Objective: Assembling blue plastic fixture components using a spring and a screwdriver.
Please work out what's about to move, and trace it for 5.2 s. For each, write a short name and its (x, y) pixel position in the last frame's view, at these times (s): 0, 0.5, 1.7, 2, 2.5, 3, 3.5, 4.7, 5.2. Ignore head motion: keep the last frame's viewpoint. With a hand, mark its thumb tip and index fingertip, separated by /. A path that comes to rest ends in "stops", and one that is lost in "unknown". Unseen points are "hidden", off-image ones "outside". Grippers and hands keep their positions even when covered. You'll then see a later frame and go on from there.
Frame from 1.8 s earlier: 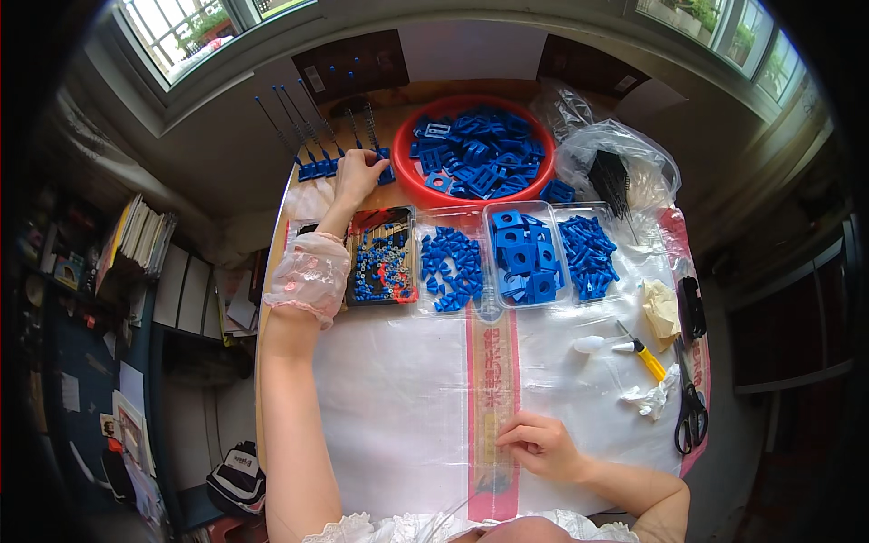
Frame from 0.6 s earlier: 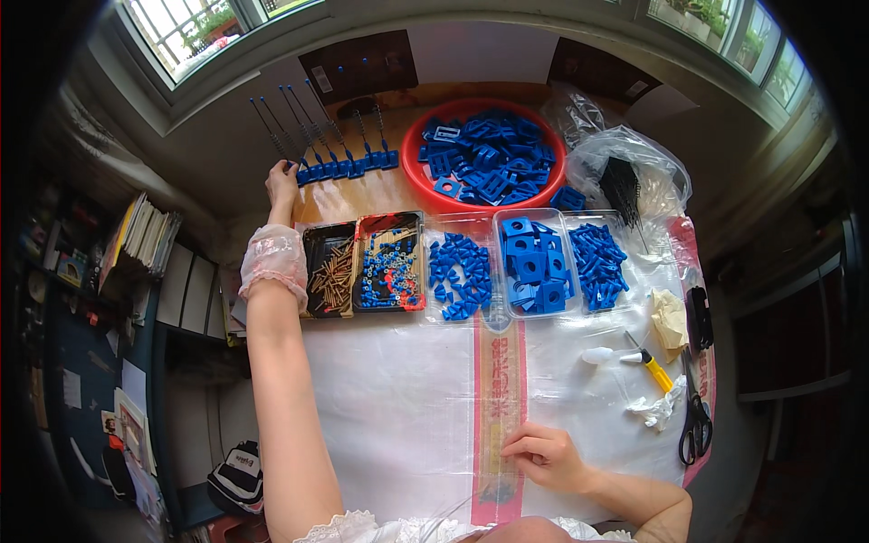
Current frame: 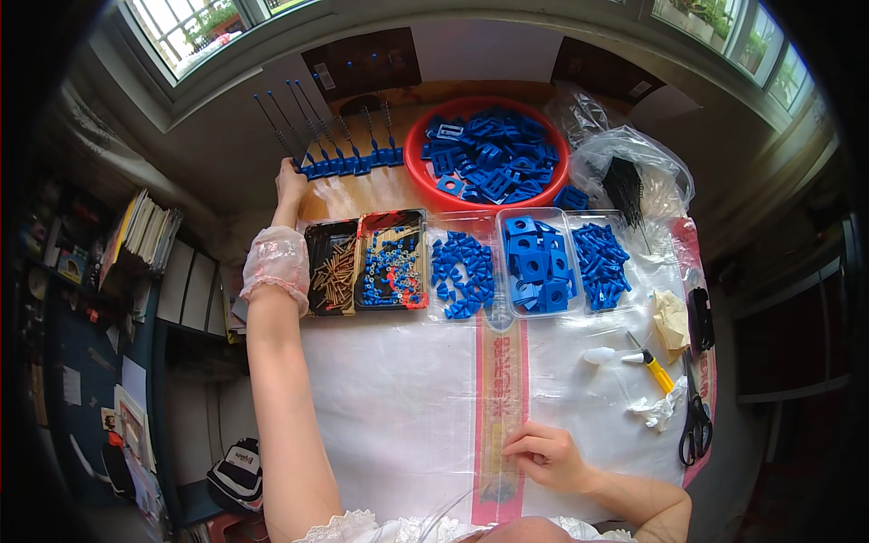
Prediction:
blue fixture with spring rod: (361, 166) (361, 166) (361, 166) (361, 166) (360, 162) hidden hidden hidden (377, 154)
left hand: (297, 172)/(291, 158) (303, 179)/(289, 157) (435, 173)/(406, 163) (353, 180)/(340, 179) (364, 169)/(358, 163) (391, 169)/(380, 162) (398, 163)/(384, 161) (397, 136)/(389, 133) (346, 153)/(324, 154)

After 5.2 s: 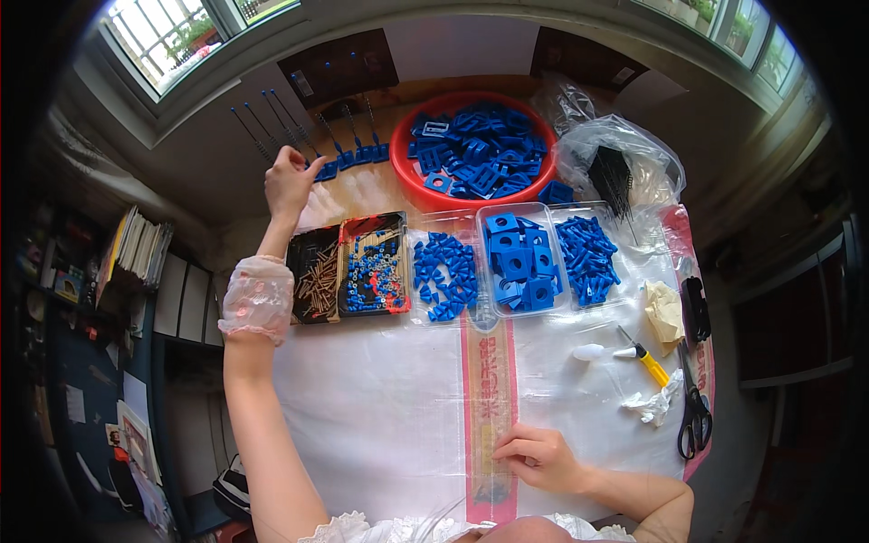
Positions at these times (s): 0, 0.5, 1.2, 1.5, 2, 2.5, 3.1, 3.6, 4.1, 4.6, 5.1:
blue fixture with spring rod: (320, 172) (322, 171) (335, 164) (337, 162) (326, 166) stops
blue fixture with spring rod: (326, 171) (332, 170) (347, 160) (350, 158) (339, 162) stops
left hand: (325, 158)/(304, 161) (331, 182)/(273, 182) (323, 173)/(282, 172) (330, 171)/(283, 173) (309, 175)/(272, 174) (475, 164)/(471, 136) (486, 189)/(481, 148) (481, 181)/(477, 148) (470, 160)/(465, 141) (465, 309)/(466, 279) (440, 398)/(436, 355)

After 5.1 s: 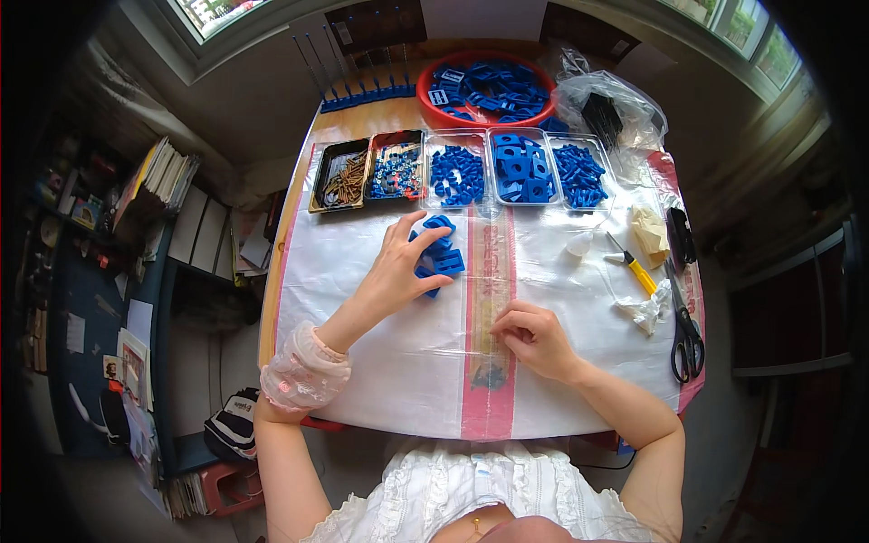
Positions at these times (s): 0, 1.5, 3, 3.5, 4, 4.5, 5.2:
left hand: (445, 280)/(445, 234) (474, 284)/(507, 299) (488, 306)/(499, 306) (498, 325)/(500, 316) (498, 331)/(498, 300) (491, 312)/(501, 296) (494, 319)/(499, 292)
right hand: (509, 335)/(497, 331) (508, 325)/(511, 291) (507, 328)/(504, 304) (507, 332)/(503, 311) (507, 331)/(504, 301) (535, 323)/(536, 310) (644, 264)/(652, 260)

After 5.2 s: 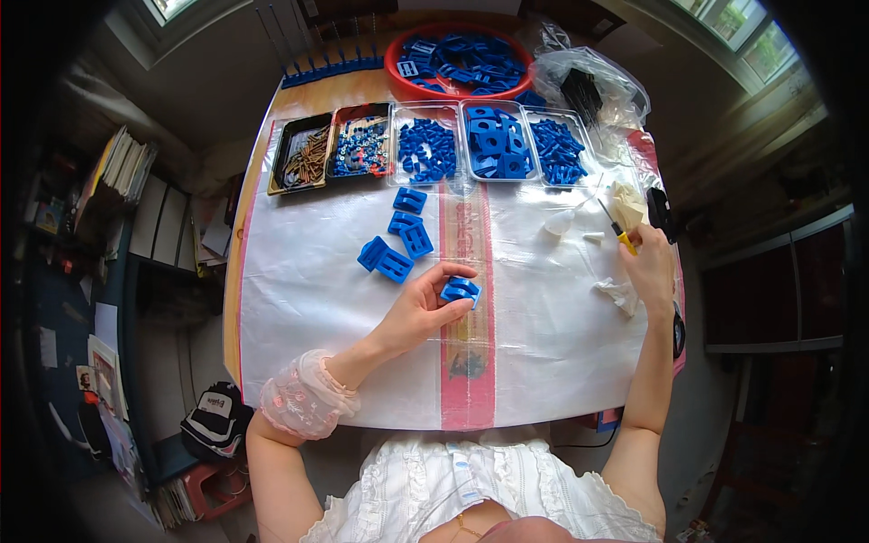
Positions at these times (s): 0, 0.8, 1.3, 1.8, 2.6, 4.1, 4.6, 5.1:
yellow-handled screwdriver: (623, 238) (571, 263) (572, 290) (519, 345) (513, 351) (663, 253) (635, 266) (628, 263)
blue slotted plastic base: (460, 291) (452, 284) (456, 286) (456, 302) (457, 304) (457, 297) (466, 308) (473, 310)
left hand: (471, 303)/(475, 274) (465, 301)/(469, 276) (463, 305)/(474, 272) (447, 312)/(475, 294) (452, 313)/(476, 298) (450, 308)/(476, 290) (462, 321)/(487, 300) (465, 324)/(490, 303)
right hand: (625, 243)/(633, 240) (569, 276)/(570, 252) (577, 291)/(575, 283) (519, 357)/(521, 348) (508, 361)/(508, 355) (660, 253)/(661, 237) (632, 274)/(639, 251) (550, 317)/(547, 279)

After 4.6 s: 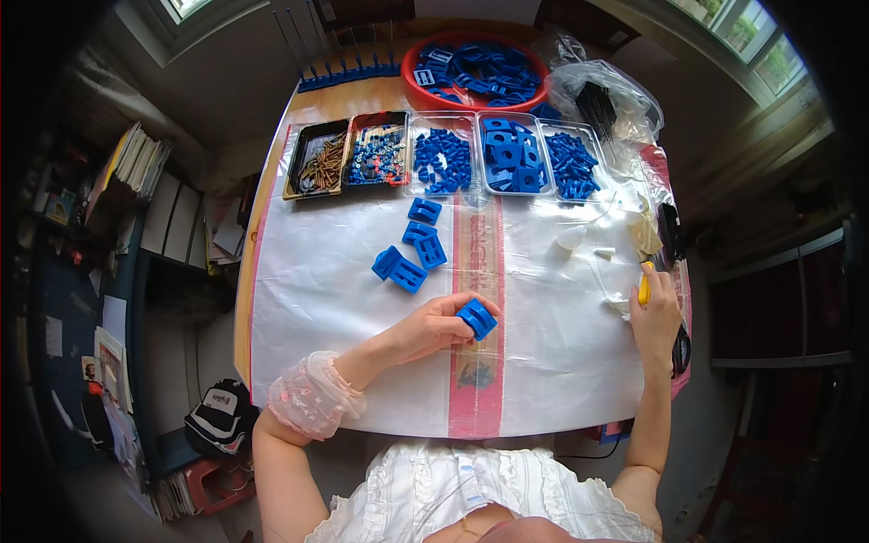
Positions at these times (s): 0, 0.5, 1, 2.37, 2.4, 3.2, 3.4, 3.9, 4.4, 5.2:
blue slotted plastic base: (477, 319) (483, 322) (481, 309) (450, 289) (450, 289) stops
blue slotted plastic base: (407, 276) (407, 276) (407, 276) hidden hidden (406, 309) (411, 325) stops
blue slotted plastic base: (387, 262) (387, 262) (387, 262) (387, 262) (387, 262) (387, 262) (390, 259) (414, 266) (439, 300) (439, 302)
left hand: (472, 332)/(497, 312) (474, 335)/(500, 315) (463, 315)/(476, 286) (432, 266)/(440, 278) (432, 265)/(440, 278) (402, 293)/(395, 298) (396, 277)/(381, 267) (414, 263)/(417, 254) (444, 296)/(449, 288) (446, 299)/(444, 287)
right hand: (640, 289)/(648, 266) (559, 331)/(557, 294) (483, 329)/(477, 288) (456, 310)/(455, 268) (456, 309)/(456, 269) (473, 280)/(467, 263) (473, 283)/(464, 273) (469, 284)/(464, 272) (462, 308)/(463, 304) (459, 309)/(458, 294)

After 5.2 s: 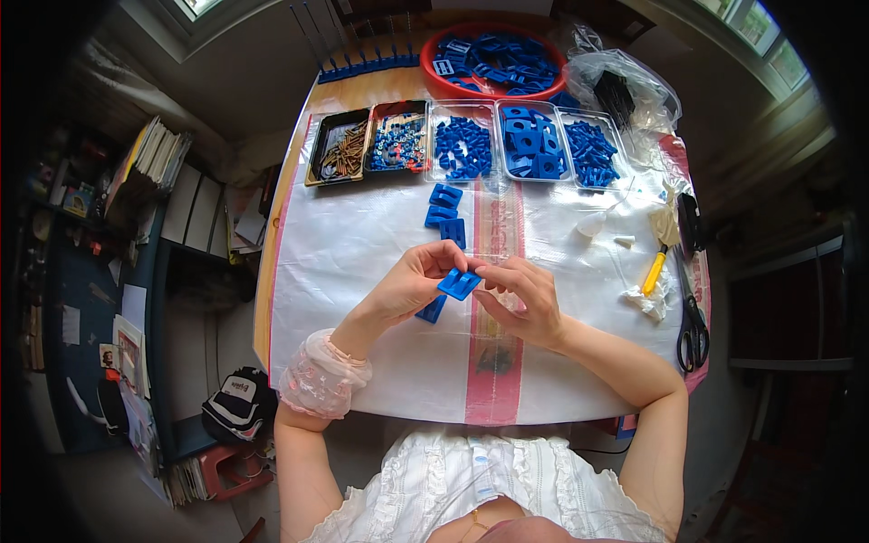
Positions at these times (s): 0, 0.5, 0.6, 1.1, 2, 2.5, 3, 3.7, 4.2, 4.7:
blue slotted plastic base: (464, 273) (464, 273) (463, 273) (463, 273) hidden hidden hidden (478, 266) (481, 267) (480, 274)
blue slotted plastic base: (459, 284) (438, 257) (410, 251) (402, 290) hidden hidden hidden (399, 290) stops
blue slotted plastic base: (454, 232) (454, 232) (454, 232) (454, 232) (463, 271) (469, 272) (460, 279) (377, 282) (380, 289) (380, 289)
blue slotted plastic base: (440, 216) (440, 216) (440, 216) (440, 216) (440, 216) (440, 216) (440, 216) (440, 216) (445, 221) (418, 230)
left hand: (466, 282)/(464, 270) (421, 262)/(423, 253) (394, 261)/(390, 257) (395, 313)/(391, 302) (445, 272)/(447, 266) (459, 287)/(454, 260) (455, 298)/(455, 267) (372, 286)/(380, 265) (429, 227)/(445, 213) (417, 231)/(421, 214)
right hand: (479, 293)/(478, 276) (483, 283)/(476, 260) (481, 285)/(474, 262) (479, 291)/(468, 272) (479, 282)/(479, 258) (486, 287)/(489, 276) (484, 289)/(477, 270) (477, 288)/(472, 275) (480, 286)/(473, 272) (478, 285)/(475, 261)

